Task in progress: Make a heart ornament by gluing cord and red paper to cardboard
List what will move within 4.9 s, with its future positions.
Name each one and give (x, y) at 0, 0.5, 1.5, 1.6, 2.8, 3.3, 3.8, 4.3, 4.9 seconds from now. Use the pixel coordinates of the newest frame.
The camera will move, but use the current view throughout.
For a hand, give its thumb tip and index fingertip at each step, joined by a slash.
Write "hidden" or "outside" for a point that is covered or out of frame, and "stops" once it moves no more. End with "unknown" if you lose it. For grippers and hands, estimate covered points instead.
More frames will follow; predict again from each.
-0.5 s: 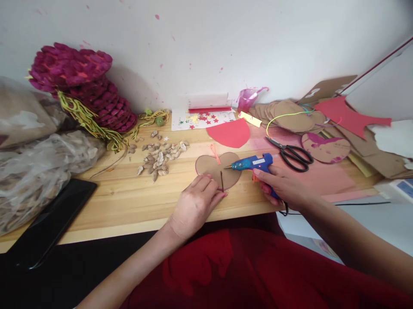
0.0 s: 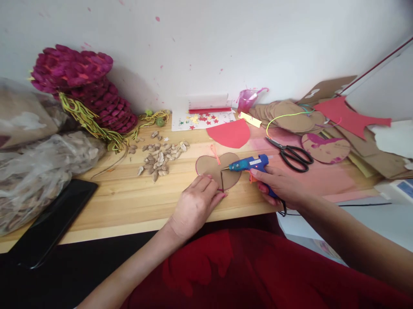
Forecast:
blue hot glue gun: (256, 164) (258, 173) (256, 164) (258, 166) (257, 167) (256, 166) stops
right hand: (249, 171)/(258, 179) (252, 180)/(262, 191) (250, 171)/(258, 179) (252, 173)/(259, 182) (251, 173)/(258, 182) stops

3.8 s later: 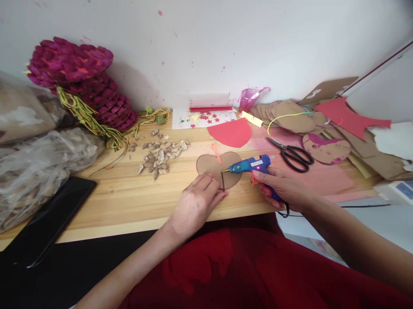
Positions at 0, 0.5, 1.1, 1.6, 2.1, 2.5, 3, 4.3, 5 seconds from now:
blue hot glue gun: (257, 166) (256, 165) (255, 165) (263, 177) (257, 165) (260, 176) (261, 179) (372, 150) (327, 158)
right hand: (250, 172)/(258, 181) (249, 172)/(258, 180) (249, 172)/(257, 180) (257, 186)/(267, 197) (251, 173)/(257, 181) (253, 183)/(264, 196) (254, 185)/(265, 197) (374, 157)/(356, 160) (341, 168)/(334, 153)

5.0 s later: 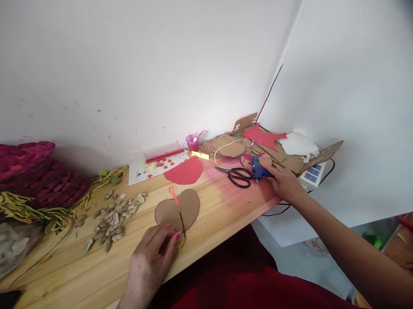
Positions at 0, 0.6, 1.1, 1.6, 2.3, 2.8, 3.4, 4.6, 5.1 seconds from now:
red paper cutout with a rounded edge: (185, 172) (185, 172) (185, 172) (185, 172) (185, 172) (184, 172) (173, 216) (175, 203) (174, 207)
left hand: (176, 235)/(176, 235) (172, 236)/(172, 235) (152, 228)/(157, 228) (163, 228)/(161, 218) (171, 230)/(164, 214) (171, 227)/(166, 212) (149, 219)/(137, 208) (152, 199)/(153, 198) (151, 201)/(152, 198)
right hand: (269, 175)/(261, 165) (273, 179)/(268, 167) (244, 198)/(246, 201) (197, 200)/(196, 197) (197, 168)/(199, 163) (194, 161)/(198, 161) (185, 198)/(193, 198) (186, 181)/(187, 182) (186, 185)/(187, 185)

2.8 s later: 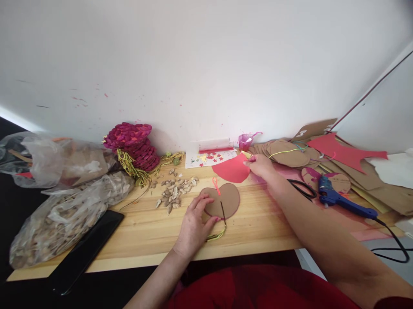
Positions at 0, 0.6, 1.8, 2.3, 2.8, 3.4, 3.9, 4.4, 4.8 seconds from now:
red paper cutout with a rounded edge: (232, 169) (222, 206) (223, 196) (221, 199) stops
left hand: (217, 215)/(215, 201) (204, 201)/(194, 188) (205, 185)/(204, 184) (203, 186)/(202, 184) (202, 186)/(202, 182) (200, 187)/(201, 184) (200, 188)/(202, 183) (201, 190)/(203, 186) (202, 189)/(205, 188)
right hand: (244, 161)/(247, 162) (237, 194)/(243, 196) (236, 178)/(236, 180) (234, 182)/(235, 182) stops

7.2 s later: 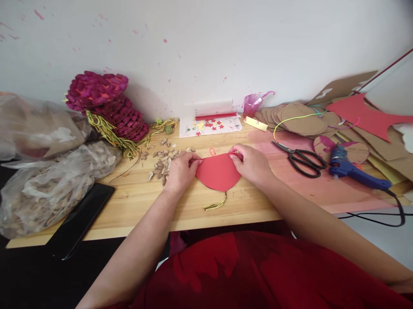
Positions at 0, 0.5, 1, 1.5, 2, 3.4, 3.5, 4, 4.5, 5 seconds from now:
dark cord with yellow-green tassel: (220, 204) (220, 204) (220, 204) (220, 204) (220, 204) (220, 204) (220, 204) (222, 208) (224, 211) (225, 215)
left hand: (198, 161)/(201, 160) (198, 160)/(201, 156) (214, 177)/(218, 165) (218, 185)/(220, 172) (217, 185)/(220, 172) (210, 200)/(225, 188) (211, 201)/(226, 189) (219, 200)/(227, 186) (220, 194)/(225, 180) (212, 211)/(236, 199)
right hand: (234, 155)/(230, 154) (234, 156)/(230, 155) (233, 155)/(230, 155) (233, 156)/(232, 155) (245, 151)/(242, 147) (225, 174)/(217, 160) stops

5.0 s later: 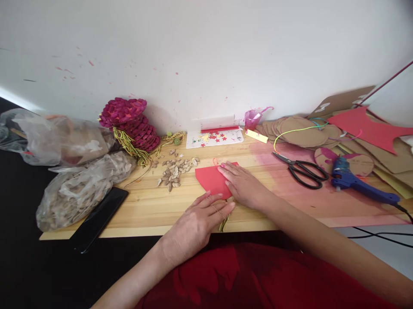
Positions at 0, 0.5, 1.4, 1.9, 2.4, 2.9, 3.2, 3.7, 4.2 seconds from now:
dark cord with yellow-green tassel: (225, 221) (231, 213) stops
left hand: (213, 216)/(235, 206) (223, 198)/(232, 192) (211, 200)/(213, 184) (203, 193)/(211, 184) (222, 184)/(224, 185) (221, 187)/(222, 184) stops
right hand: (227, 180)/(218, 169) (229, 183)/(218, 170) (229, 182)/(219, 169) (229, 182)/(220, 169) (227, 183)/(219, 170) (226, 182)/(221, 167) (237, 180)/(235, 164) (243, 192)/(239, 176) (240, 193)/(239, 176)

